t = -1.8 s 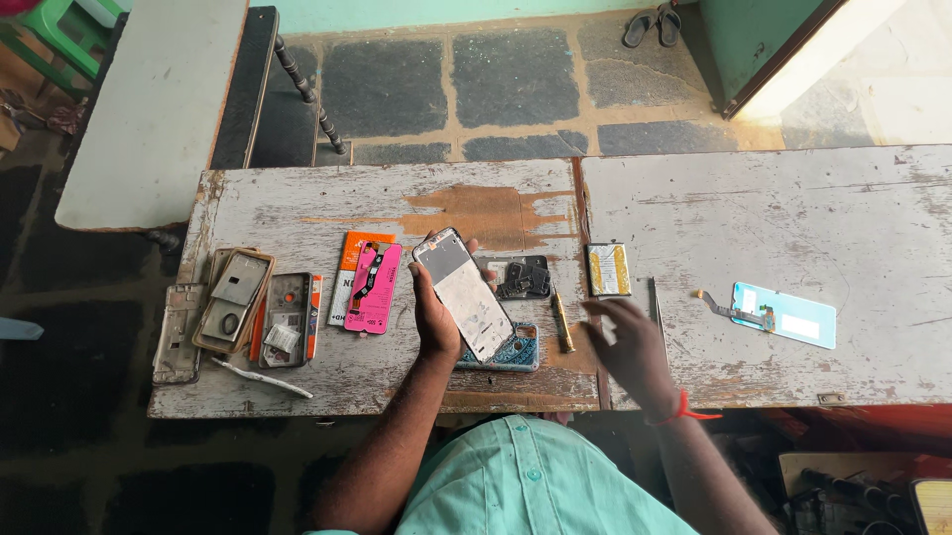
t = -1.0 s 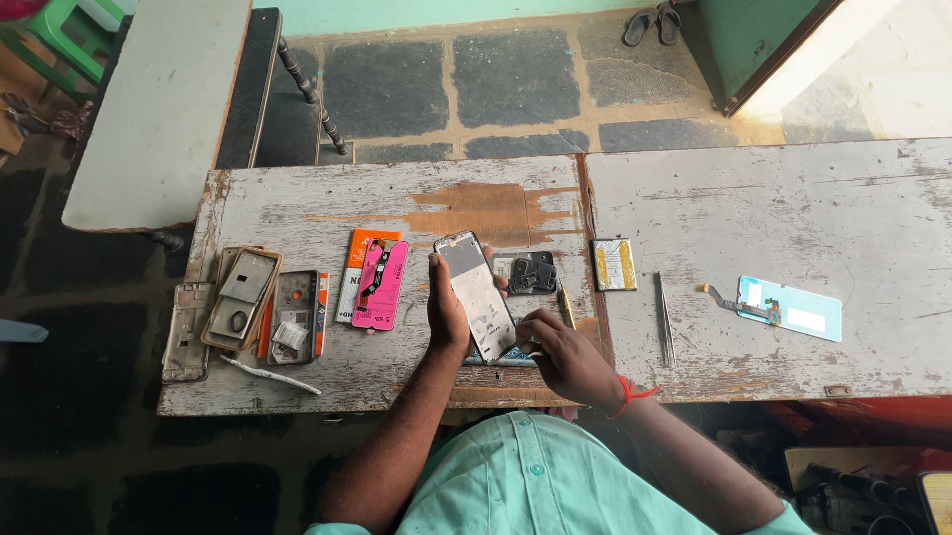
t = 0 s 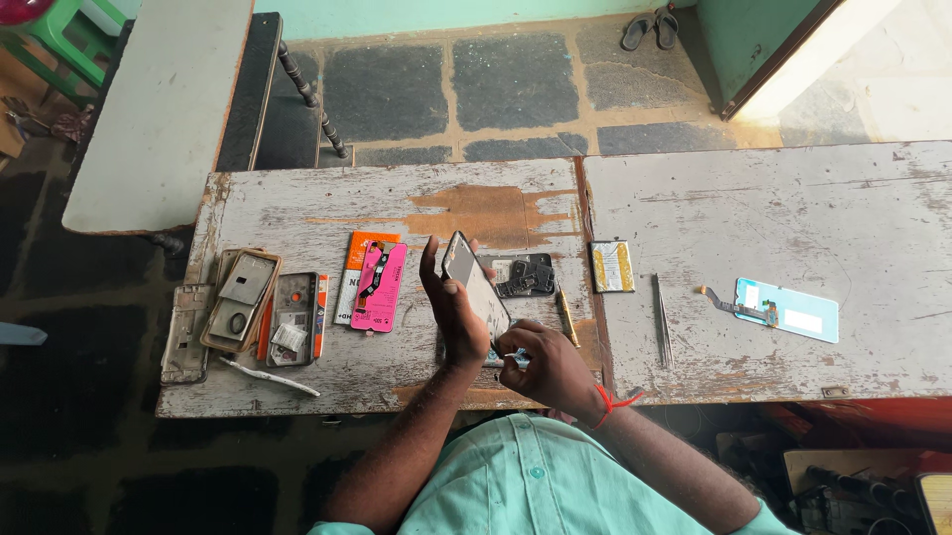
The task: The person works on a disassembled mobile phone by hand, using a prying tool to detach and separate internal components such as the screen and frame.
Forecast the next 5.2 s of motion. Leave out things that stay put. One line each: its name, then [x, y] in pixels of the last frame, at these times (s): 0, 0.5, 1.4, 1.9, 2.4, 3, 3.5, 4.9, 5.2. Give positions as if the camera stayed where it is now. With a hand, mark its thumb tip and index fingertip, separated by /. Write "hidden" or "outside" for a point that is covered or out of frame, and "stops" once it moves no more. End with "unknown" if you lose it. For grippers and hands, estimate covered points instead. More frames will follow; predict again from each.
phone frame with white inner plate: [476, 288] [482, 291] [463, 298] [458, 297] [445, 290] [471, 287] [476, 298] [447, 331] [410, 339]
flat metal prying blade: hidden hidden hidden hidden hidden hidden [522, 338] [704, 308] [630, 269]
left hand: [444, 285]/[434, 240] [446, 276]/[444, 230] [398, 273]/[453, 255] [392, 272]/[450, 264] [380, 266]/[440, 252] [413, 284]/[465, 236] [425, 282]/[473, 251] [401, 291]/[425, 268] [354, 303]/[383, 284]
right hand: [509, 364]/[504, 350] [513, 368]/[512, 354] [620, 306]/[617, 299] unknown

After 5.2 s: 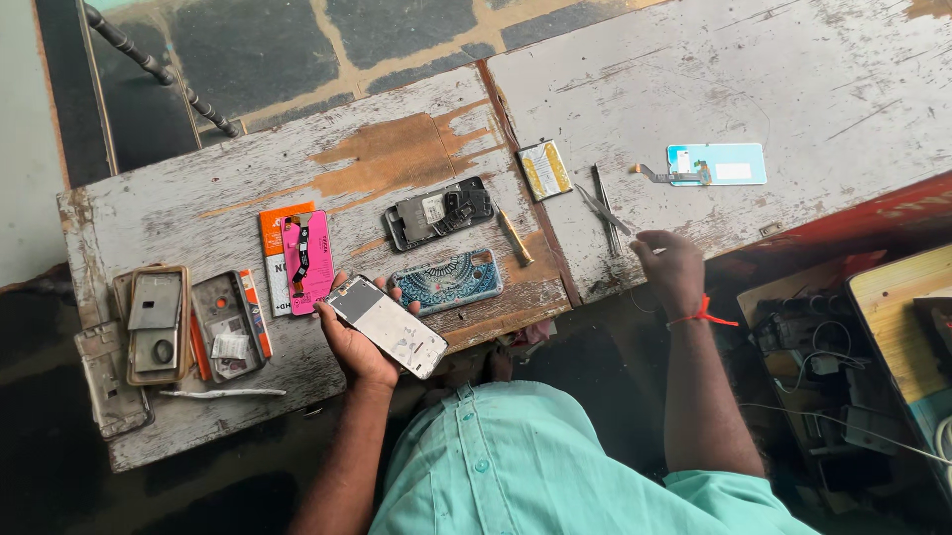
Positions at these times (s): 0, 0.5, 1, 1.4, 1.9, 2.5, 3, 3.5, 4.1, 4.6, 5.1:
phone frame with white inner plate: [385, 327] [437, 317] [441, 304] [438, 305] [437, 303] [437, 302] [438, 303] [438, 301] [410, 328] [425, 337] [388, 325]
long metal tweezers: [605, 211] [639, 236] [552, 336] [545, 334] [540, 333] [532, 335] [536, 343] [528, 350] [506, 300] [646, 269] [492, 369]
blue patterned phone case: [445, 282] [445, 282] [445, 282] [445, 282] [445, 282] [445, 282] [445, 282] [445, 282] [456, 302] [595, 237] [611, 231]
flat metal prying blade: [602, 210] [614, 240] [614, 240] [614, 240] [614, 240] [614, 240] [614, 240] [614, 240] [614, 240] hidden hidden
left hand: [314, 304]/[343, 275] [421, 290]/[399, 271] [426, 282]/[402, 255] [420, 283]/[399, 260] [419, 281]/[400, 257] [419, 283]/[399, 257] [419, 283]/[399, 257] [420, 282]/[399, 257] [391, 311]/[373, 278] [404, 319]/[384, 290] [366, 306]/[345, 281]
right hand: [634, 243]/[641, 237] [647, 254]/[631, 237] [518, 335]/[516, 322] [511, 332]/[511, 316] [508, 328]/[509, 317] [501, 327]/[505, 316] [512, 340]/[510, 326] [507, 344]/[503, 331] [492, 333]/[504, 301] [592, 279]/[630, 264] [480, 396]/[484, 367]

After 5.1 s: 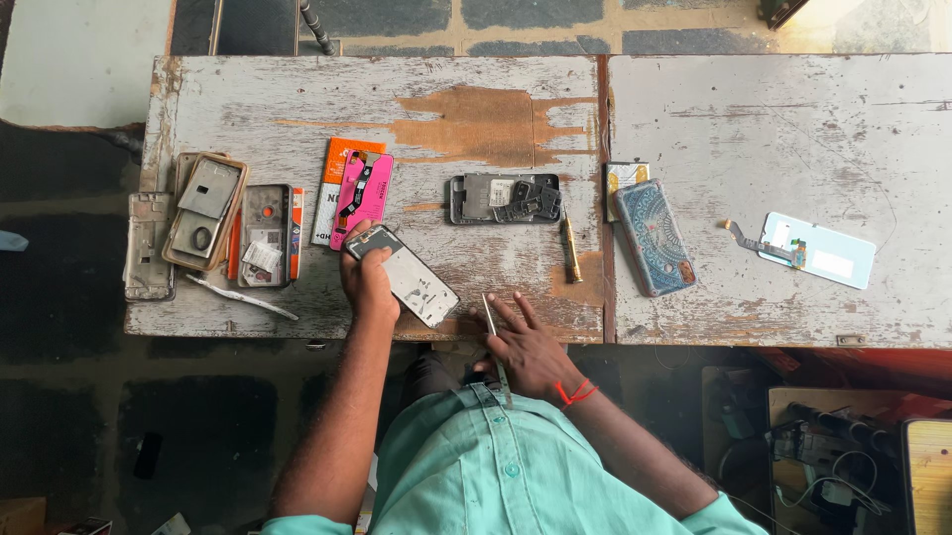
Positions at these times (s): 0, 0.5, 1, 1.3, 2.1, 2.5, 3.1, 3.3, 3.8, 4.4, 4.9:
phone frame with white inner plate: [402, 276] [452, 279] stops
long metal tweezers: [495, 346] [583, 349] [553, 335] [551, 331] [549, 334] [543, 335] [546, 342] [541, 342] [537, 348] [549, 341] [536, 349]
left hand: [384, 253]/[368, 222] [441, 256]/[424, 224] [439, 253]/[424, 225] stops
right hand: [477, 369]/[487, 342] [553, 320]/[550, 298] [528, 327]/[531, 316] [526, 323]/[530, 312] [522, 322]/[528, 312] [522, 321]/[529, 316] [522, 332]/[529, 324] [519, 330]/[524, 320] [513, 330]/[522, 324] [519, 327]/[528, 322] [517, 336]/[516, 327]

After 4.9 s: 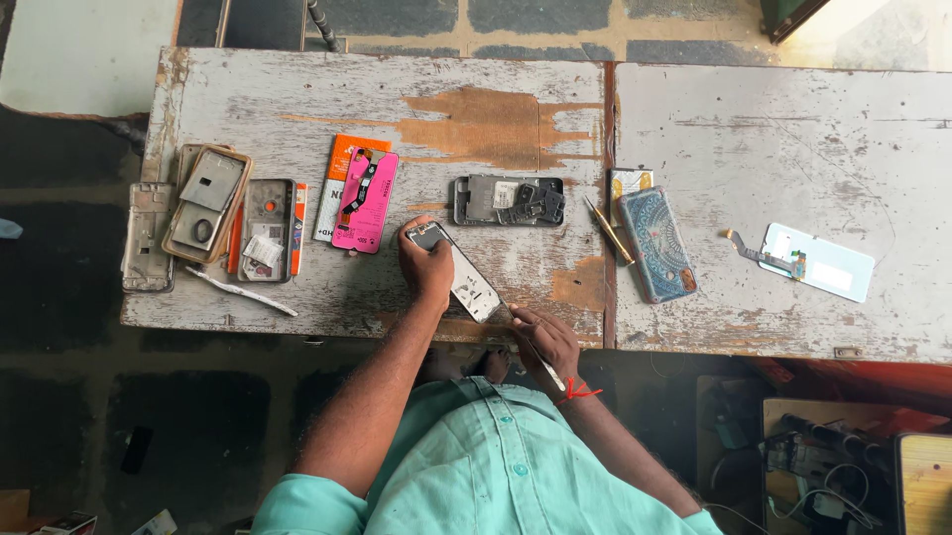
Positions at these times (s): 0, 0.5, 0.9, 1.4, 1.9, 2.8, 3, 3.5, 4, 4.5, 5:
long metal tweezers: [535, 349] [547, 342] [524, 309] [524, 295] [533, 283] [547, 333] [551, 335] [546, 330] [540, 338] [540, 336] [523, 306]
right hand: [517, 335]/[516, 326] [519, 331]/[529, 324] [507, 314]/[510, 305] [514, 307]/[512, 300] [516, 303]/[513, 298] [516, 319]/[518, 311] [517, 317]/[521, 311] [516, 319]/[515, 310] [508, 319]/[510, 308] [505, 323]/[508, 308] [496, 315]/[496, 286]

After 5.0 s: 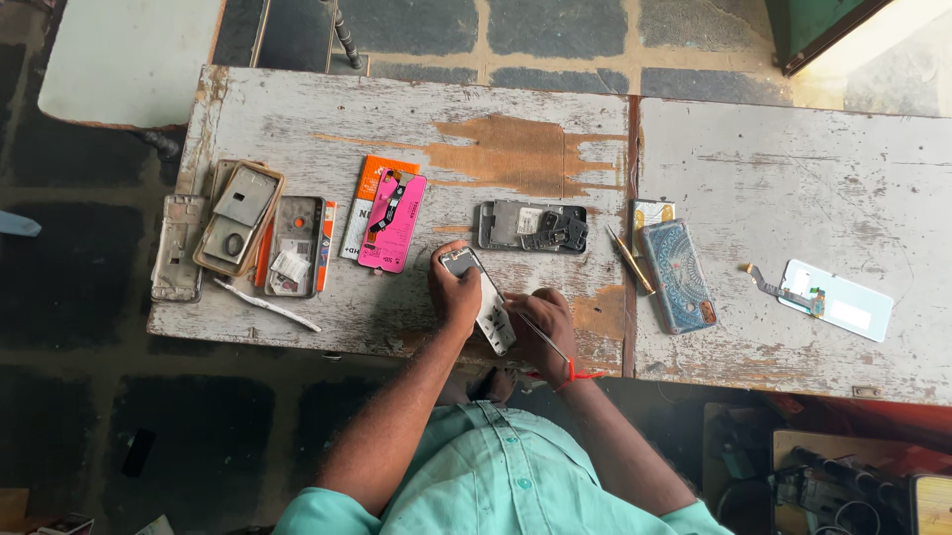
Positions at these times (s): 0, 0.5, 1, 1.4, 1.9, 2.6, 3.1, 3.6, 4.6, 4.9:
phone frame with white inner plate: [479, 302] [479, 301] [480, 302] [479, 304] [485, 304] [484, 301] [492, 326] [493, 330] [462, 326] [443, 342]
long metal tweezers: [541, 334] [540, 340] [524, 312] [524, 320] [513, 294] [583, 295] [585, 311] stops
left hand: [468, 269]/[457, 247] [468, 270]/[458, 246] [472, 270]/[458, 247] [472, 272]/[459, 248] [474, 272]/[464, 249] [469, 273]/[458, 239] [478, 294]/[471, 256] [473, 298]/[462, 259] [405, 287]/[417, 262] [366, 309]/[401, 278]
right hand: [513, 342]/[515, 314] [510, 332]/[508, 306] [502, 304]/[498, 288] [503, 313]/[497, 295] [496, 286]/[490, 276] [582, 322]/[592, 307] [524, 316]/[535, 340] [544, 325]/[547, 318] [576, 324]/[598, 312] [524, 327]/[529, 324]

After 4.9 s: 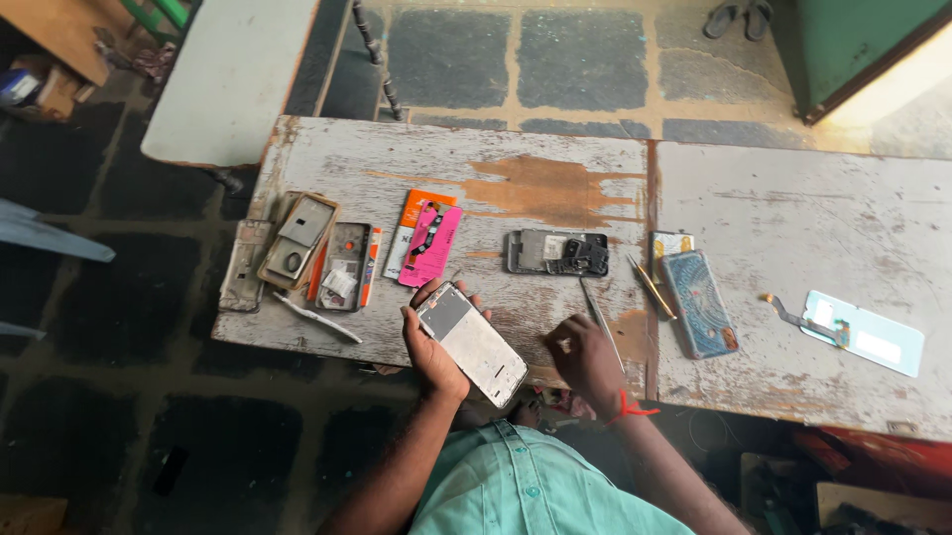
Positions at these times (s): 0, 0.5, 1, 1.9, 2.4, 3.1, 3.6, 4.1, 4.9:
phone frame with white inner plate: [472, 345] [326, 394] [464, 319] [496, 302] [509, 302] [504, 319] [507, 331] [513, 327] [496, 307]
long metal tweezers: [601, 322] [601, 322] [601, 322] [601, 322] [601, 322] [601, 322] [601, 322] [601, 322] [629, 346]
white toothbrush: [317, 318] [288, 315] [551, 314] [569, 347] [759, 294] [762, 311] stops
left hand: [404, 309]/[436, 284] [232, 413]/[258, 349] [402, 277]/[444, 256] [445, 262]/[483, 238] [445, 262]/[488, 236] [545, 369]/[527, 290] [561, 398]/[518, 291] [567, 388]/[523, 290] [522, 330]/[506, 284]
right hand: [547, 341]/[551, 339] [328, 338]/[320, 322] [573, 364]/[567, 329] [593, 406]/[582, 350] [733, 315]/[758, 294] [567, 323]/[556, 319] [615, 298]/[597, 304] [581, 314]/[572, 318] [595, 352]/[591, 339]

